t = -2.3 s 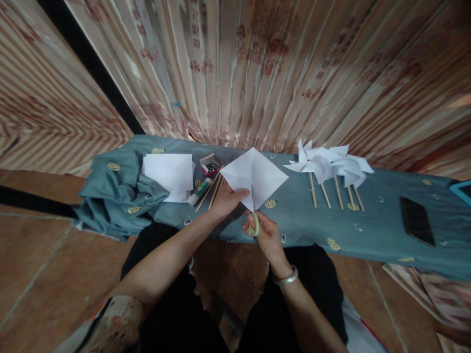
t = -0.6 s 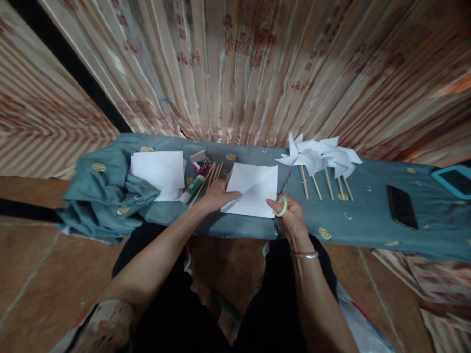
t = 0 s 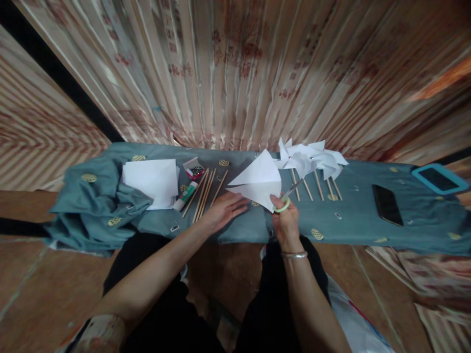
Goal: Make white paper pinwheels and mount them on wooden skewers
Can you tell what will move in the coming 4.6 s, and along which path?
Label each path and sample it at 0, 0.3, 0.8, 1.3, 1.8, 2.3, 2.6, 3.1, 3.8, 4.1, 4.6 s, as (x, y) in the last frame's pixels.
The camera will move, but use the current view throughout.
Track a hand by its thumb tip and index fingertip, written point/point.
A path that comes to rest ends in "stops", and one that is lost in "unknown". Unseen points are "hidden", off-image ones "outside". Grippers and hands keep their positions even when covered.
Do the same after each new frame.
creased white paper square: (260, 182) (242, 186) (220, 165) (224, 167) (228, 169) (228, 169) (228, 169) (230, 172) (233, 174) (235, 177) (236, 179)
green-handled scissors: (288, 193) (264, 198) (248, 210) (240, 216) stops
left hand: (240, 195)/(239, 193) (231, 185)/(230, 184) (210, 167)/(209, 165) (211, 166)/(211, 165) (214, 169)/(215, 169) (214, 169)/(215, 169) (214, 169)/(215, 168) (217, 171)/(218, 172) (220, 174)/(220, 174) (222, 176)/(221, 176) (223, 178)/(222, 177)
right hand: (269, 196)/(275, 195) (251, 203)/(255, 197) (240, 214)/(239, 212) (235, 225)/(232, 225) (235, 224)/(232, 224) (235, 225)/(233, 224) (234, 226)/(233, 224) (234, 225)/(233, 222) stops

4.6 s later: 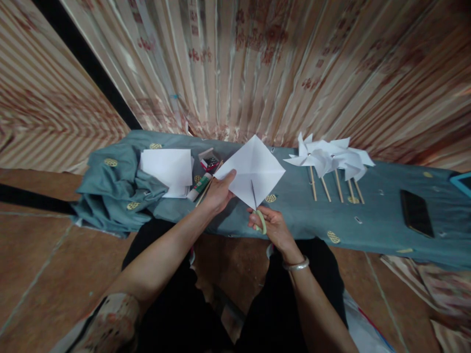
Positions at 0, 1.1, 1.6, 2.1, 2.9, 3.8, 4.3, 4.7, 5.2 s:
creased white paper square: (252, 172) (253, 173) (235, 159) (257, 199) (257, 181) (233, 158) (240, 164) stops
green-handled scissors: (256, 208) (257, 209) (268, 212) (296, 194) (285, 189) (245, 217) stops
left hand: (239, 170)/(237, 170) (240, 172)/(238, 171) (224, 158)/(222, 156) (249, 188)/(246, 185) (262, 199)/(259, 190) (236, 168)/(231, 165) (241, 175)/(238, 170) stops
right hand: (249, 216)/(247, 214) (247, 215)/(247, 215) (270, 223)/(259, 222) (280, 206)/(284, 196) (267, 197)/(272, 191) (238, 226)/(235, 227) stops

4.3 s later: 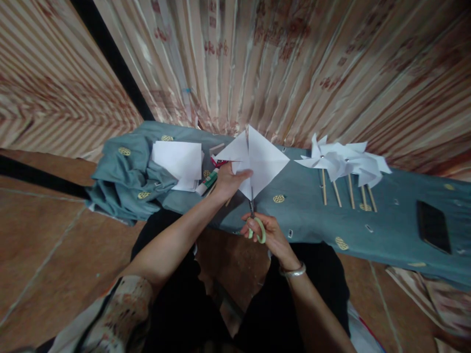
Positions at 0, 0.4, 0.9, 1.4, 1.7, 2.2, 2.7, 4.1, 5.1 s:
creased white paper square: (251, 161) (252, 162) (252, 162) (253, 164) (253, 164) (252, 164) (256, 167) (260, 174) (260, 177)
left hand: (252, 172)/(249, 167) (253, 174)/(249, 168) (252, 173)/(248, 169) (253, 174)/(248, 169) (253, 175)/(247, 169) (251, 177)/(249, 173) (253, 181)/(251, 177) (254, 189)/(253, 186) (256, 191)/(254, 184)

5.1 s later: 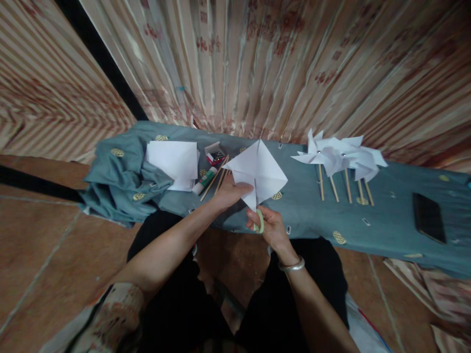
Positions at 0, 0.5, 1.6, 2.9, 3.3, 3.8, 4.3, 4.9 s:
creased white paper square: (257, 175) (245, 163) (272, 183) (246, 158) (247, 160) (247, 160) (249, 164) (252, 166)
green-handled scissors: (258, 207) (259, 213) (312, 186) (263, 204) stops
left hand: (253, 188)/(251, 182) (247, 177)/(243, 171) (254, 170)/(264, 178) (248, 173)/(241, 163) (247, 174)/(242, 164) (248, 174)/(243, 165) (249, 178)/(246, 172) (251, 182)/(248, 174)
right hand: (247, 211)/(250, 221) (254, 222)/(250, 226) (293, 190)/(297, 187) (262, 211)/(253, 214) (260, 212)/(253, 214) (258, 216)/(254, 216) stops

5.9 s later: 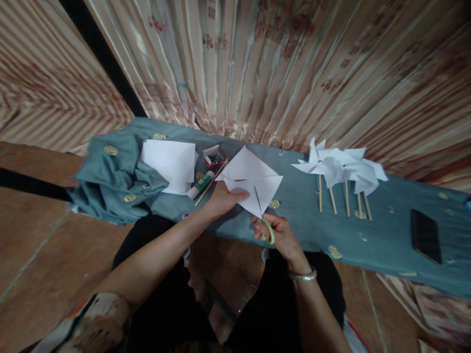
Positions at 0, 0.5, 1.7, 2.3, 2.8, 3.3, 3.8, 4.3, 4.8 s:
creased white paper square: (251, 179) (252, 180) (255, 182) (246, 176) (258, 194) (255, 195) stops
green-handled scissors: (262, 217) (263, 218) (262, 217) (263, 223) (295, 210) (295, 202) (294, 202) (297, 206) (297, 206)
left hand: (250, 194)/(247, 182) (250, 195)/(247, 182) (252, 198)/(249, 185) (247, 190)/(241, 177) (255, 207)/(255, 194) (237, 207)/(241, 180) (241, 219)/(249, 209) (248, 221)/(251, 217) (212, 189)/(214, 179)
right hand: (253, 225)/(251, 225) (253, 225)/(251, 224) (253, 223)/(254, 229) (256, 236)/(256, 234) (290, 218)/(305, 210) (295, 213)/(303, 208) (289, 214)/(285, 205) (266, 219)/(258, 209) (263, 216)/(260, 206)

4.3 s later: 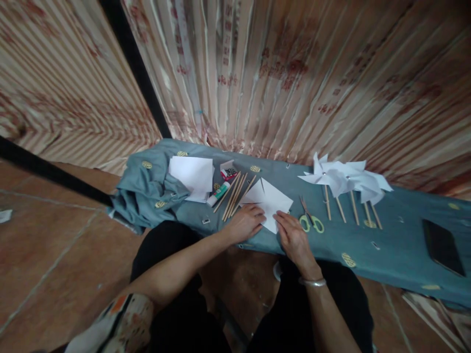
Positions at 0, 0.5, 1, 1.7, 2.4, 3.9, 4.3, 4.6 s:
green and white glue stick: (220, 192) (223, 191) (219, 189) (254, 195) (261, 204) (246, 181) (220, 166) (215, 168)
white glue stick cap: (212, 200) hidden hidden hidden (262, 216) (270, 193) (238, 198) (233, 195)
left hand: (262, 227)/(265, 223) (230, 197)/(231, 188) (215, 196)/(218, 188) (254, 199)/(253, 189) (267, 195)/(265, 193) (247, 185)/(244, 180) (222, 168)/(222, 167) (218, 172)/(218, 167)
right hand: (279, 224)/(271, 215) (276, 221)/(273, 213) (275, 219)/(271, 209) (256, 202)/(251, 191) (263, 204)/(261, 198) (262, 196)/(263, 190) (233, 202)/(233, 195) (216, 194)/(217, 186)

